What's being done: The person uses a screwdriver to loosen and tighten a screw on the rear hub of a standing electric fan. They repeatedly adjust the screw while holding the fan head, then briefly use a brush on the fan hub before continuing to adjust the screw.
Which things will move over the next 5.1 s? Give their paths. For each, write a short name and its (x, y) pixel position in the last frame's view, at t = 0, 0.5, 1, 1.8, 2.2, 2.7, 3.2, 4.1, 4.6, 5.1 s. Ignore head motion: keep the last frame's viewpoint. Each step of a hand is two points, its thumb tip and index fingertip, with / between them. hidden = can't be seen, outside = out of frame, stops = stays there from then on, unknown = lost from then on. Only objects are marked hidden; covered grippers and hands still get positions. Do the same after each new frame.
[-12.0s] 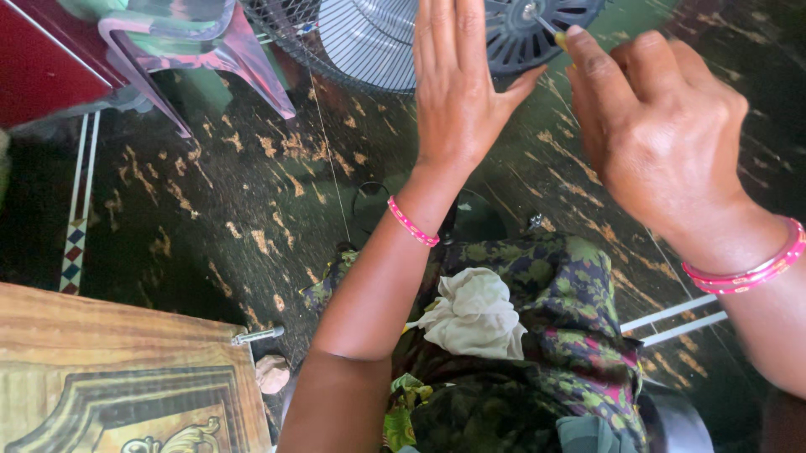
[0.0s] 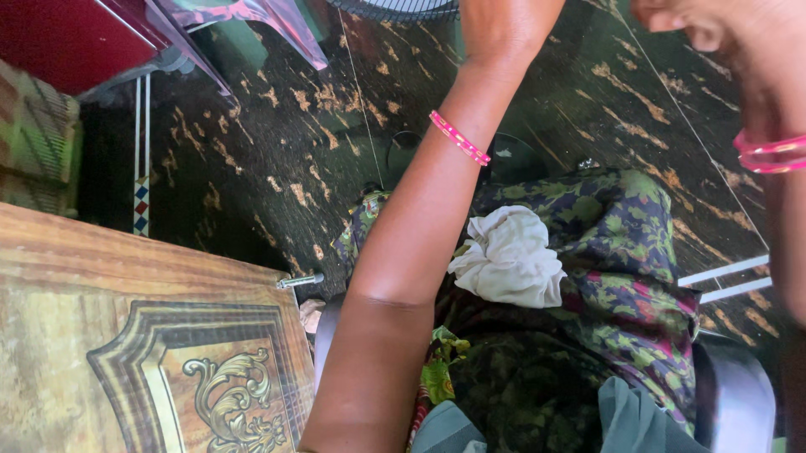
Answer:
yellow-handled screwdriver: hidden hidden outside (589, 72) (562, 81) (557, 85) (546, 93) (535, 83) (531, 93) (517, 98)
grey and black pedestal fan: (409, 8) (409, 8) (409, 8) (409, 8) (409, 8) (409, 8) (409, 8) outside outside outside

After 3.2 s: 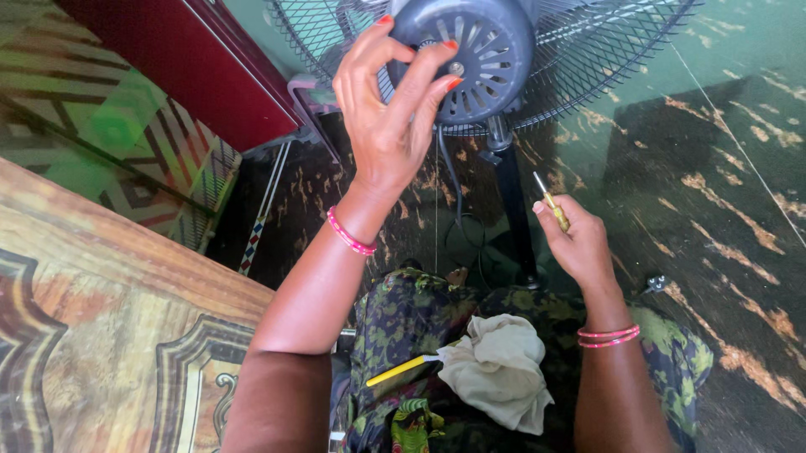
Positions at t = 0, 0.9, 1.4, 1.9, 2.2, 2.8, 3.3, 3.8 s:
yellow-handled screwdriver: (553, 206) (536, 198) (533, 206) (518, 208) (522, 209) (527, 195) (562, 164) hidden
grey and black pedestal fan: (469, 60) (468, 50) (435, 83) (357, 81) (350, 95) (343, 98) (359, 102) (374, 105)
left hand: (459, 84)/(441, 54) (449, 116)/outside (428, 132)/(379, 72) (417, 105)/(334, 77) (397, 109)/(322, 96) (394, 118)/(346, 107) (501, 184)/(502, 171) (462, 105)/(448, 129)
right hand: (538, 207)/(544, 208) (535, 211)/(541, 186) (531, 220)/(535, 195) (519, 223)/(522, 197) (520, 220)/(525, 192) (524, 204)/(530, 189) (559, 175)/(554, 166) (552, 150)/(545, 148)

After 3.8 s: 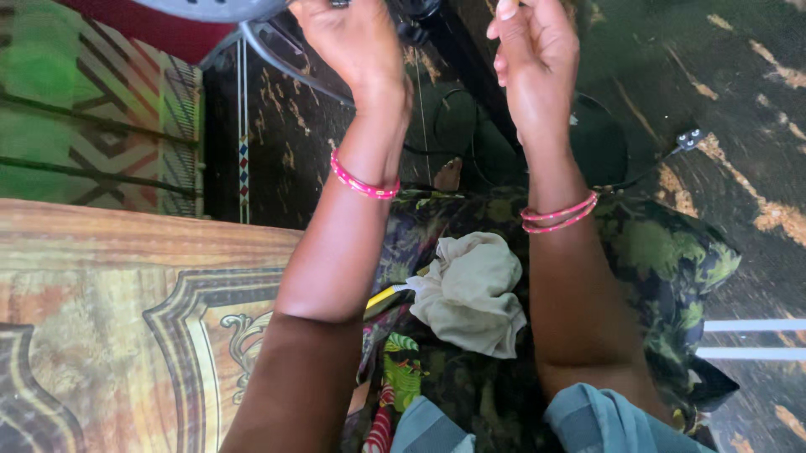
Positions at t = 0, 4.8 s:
right hand: (505, 10)/(496, 7) outside

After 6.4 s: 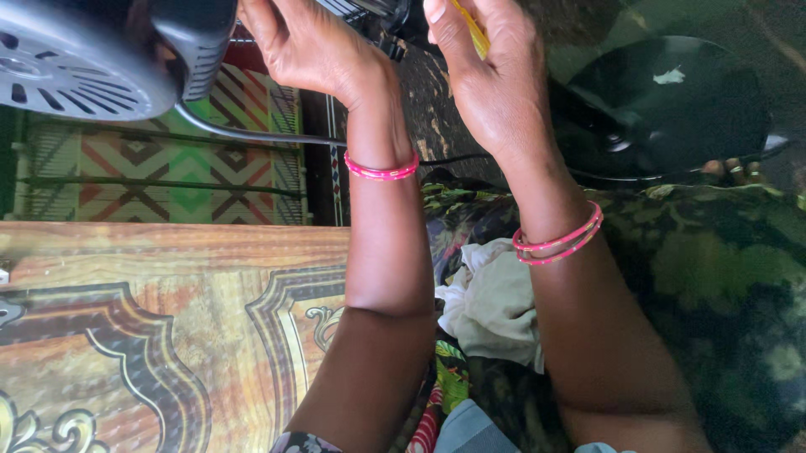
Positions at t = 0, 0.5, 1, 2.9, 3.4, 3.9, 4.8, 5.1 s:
yellow-handled screwdriver: (471, 28) (469, 23) (472, 23) (480, 34) (475, 40) (441, 43) (440, 121) (451, 116)
grey and black pedestal fan: (126, 57) (127, 52) (121, 48) hidden (113, 55) (96, 77) stops
right hand: (433, 0)/(431, 6) (435, 1)/outside (435, 1)/outside (446, 12)/(443, 10) (443, 15)/(442, 18) (409, 25)/(408, 11) (455, 144)/(454, 118) (425, 21)/(428, 43)

